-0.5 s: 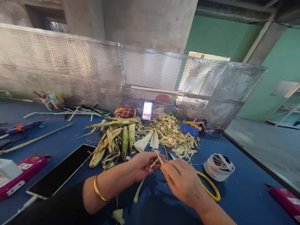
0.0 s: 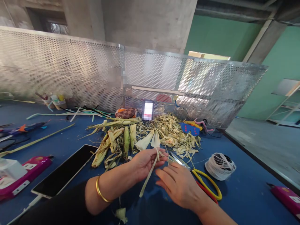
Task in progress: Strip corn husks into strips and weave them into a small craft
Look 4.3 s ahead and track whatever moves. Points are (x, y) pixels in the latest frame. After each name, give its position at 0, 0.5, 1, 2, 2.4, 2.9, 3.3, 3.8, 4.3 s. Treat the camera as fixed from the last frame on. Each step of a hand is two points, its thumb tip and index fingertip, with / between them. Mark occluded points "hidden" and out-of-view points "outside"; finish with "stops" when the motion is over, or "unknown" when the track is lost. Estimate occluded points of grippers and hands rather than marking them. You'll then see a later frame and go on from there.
knotted corn husk strips: (157, 154) (161, 160) (163, 157) (162, 153) (163, 155) (169, 161) (166, 154) (161, 154) (163, 154)
left hand: (163, 153)/(164, 153) (166, 155)/(169, 157) (165, 147)/(167, 154) (166, 153)/(162, 154) (166, 154)/(166, 157) (173, 162)/(174, 168) (171, 156)/(168, 160) (165, 150)/(164, 155) (164, 151)/(158, 149)
right hand: (157, 180)/(154, 175) (164, 167)/(160, 170) (170, 153)/(171, 159) (166, 155)/(166, 159) (168, 164)/(160, 158) (171, 155)/(171, 163) (177, 151)/(175, 151) (164, 160)/(163, 168) (176, 150)/(176, 154)

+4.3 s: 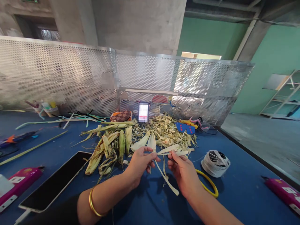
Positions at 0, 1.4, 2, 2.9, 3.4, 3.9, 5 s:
knotted corn husk strips: (158, 156) (162, 161) (165, 168) (164, 167) (162, 161) stops
left hand: (159, 153)/(153, 151) (165, 160)/(163, 163) (168, 172)/(167, 179) (166, 166)/(162, 172) (164, 164)/(163, 166) (164, 165)/(164, 168) (167, 167)/(165, 170)
right hand: (170, 151)/(171, 155) (165, 159)/(170, 169) (163, 159)/(166, 166) (166, 154)/(169, 159) (166, 160)/(166, 163) (165, 165)/(165, 169) (162, 162)/(166, 163)

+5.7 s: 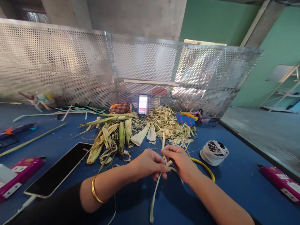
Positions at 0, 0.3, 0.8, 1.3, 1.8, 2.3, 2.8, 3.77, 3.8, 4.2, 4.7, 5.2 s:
knotted corn husk strips: (166, 161) (166, 159) (161, 153) (161, 153) (159, 151) (158, 148) (158, 149) (163, 163) (163, 163) (164, 164) (162, 158) (159, 148)
left hand: (172, 170)/(168, 176) (171, 164)/(169, 172) (164, 154)/(162, 159) (164, 154)/(163, 158) (162, 147)/(160, 152) (163, 147)/(160, 152) (164, 147)/(160, 152) (172, 164)/(166, 172) (172, 165)/(167, 172) (170, 167)/(168, 170) (167, 156)/(164, 161) (162, 151)/(161, 151)
right hand: (161, 150)/(165, 156) (161, 148)/(163, 154) (166, 149)/(168, 157) (169, 148)/(169, 155) (163, 155)/(156, 154) (157, 160)/(153, 160) (150, 170)/(149, 174) (159, 152)/(162, 156) (159, 152)/(163, 156) (161, 149)/(162, 155) (167, 149)/(168, 154) (156, 162)/(153, 160)

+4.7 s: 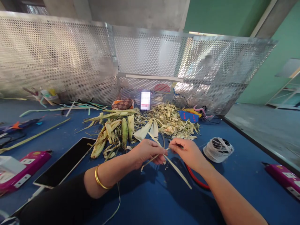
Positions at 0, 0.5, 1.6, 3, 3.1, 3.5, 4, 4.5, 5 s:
knotted corn husk strips: (165, 154) (162, 144) (163, 149) (165, 152) (165, 152) (166, 152) (164, 149) (161, 143) (160, 142)
left hand: (171, 152)/(167, 156) (165, 147)/(164, 147) (170, 145)/(164, 150) (171, 149)/(167, 156) (172, 151)/(167, 157) (172, 147)/(167, 156) (168, 144)/(166, 151) (164, 143)/(163, 143) (162, 140)/(162, 141)
right hand: (170, 145)/(170, 150) (159, 158)/(156, 156) (164, 150)/(169, 157) (167, 144)/(167, 152) (166, 144)/(168, 151) (168, 142)/(170, 149) (174, 138)/(172, 141) (158, 152)/(159, 159) (164, 142)/(163, 147)

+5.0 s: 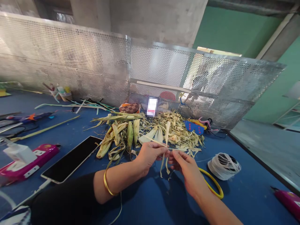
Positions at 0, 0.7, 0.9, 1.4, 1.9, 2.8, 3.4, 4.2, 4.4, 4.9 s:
knotted corn husk strips: (167, 149) (176, 148) (172, 152) (170, 155) (167, 155) (159, 144) (162, 148) (165, 150) stops
left hand: (170, 148)/(169, 149) (170, 143)/(167, 145) (176, 149)/(175, 157) (176, 152)/(175, 159) (174, 155)/(172, 163) (163, 141)/(165, 143) (168, 147)/(168, 149) (172, 144)/(169, 150) (171, 146)/(171, 151) (173, 150)/(172, 149)
right hand: (172, 150)/(169, 155) (181, 145)/(181, 148) (176, 149)/(174, 153) (177, 147)/(178, 154) (171, 137)/(171, 143) (164, 159)/(159, 156) (158, 164)/(153, 163) (167, 147)/(169, 151) unknown

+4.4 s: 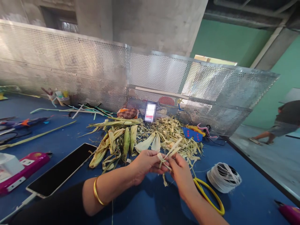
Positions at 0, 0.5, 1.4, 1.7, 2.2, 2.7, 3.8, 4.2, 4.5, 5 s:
left hand: (168, 156)/(169, 161) (170, 161)/(169, 159) (168, 161)/(166, 166) (169, 164)/(169, 169) (169, 163)/(165, 169) (164, 154)/(158, 153) (164, 154)/(161, 156) (165, 155)/(161, 156) (166, 155)/(161, 157) (167, 158)/(161, 160)

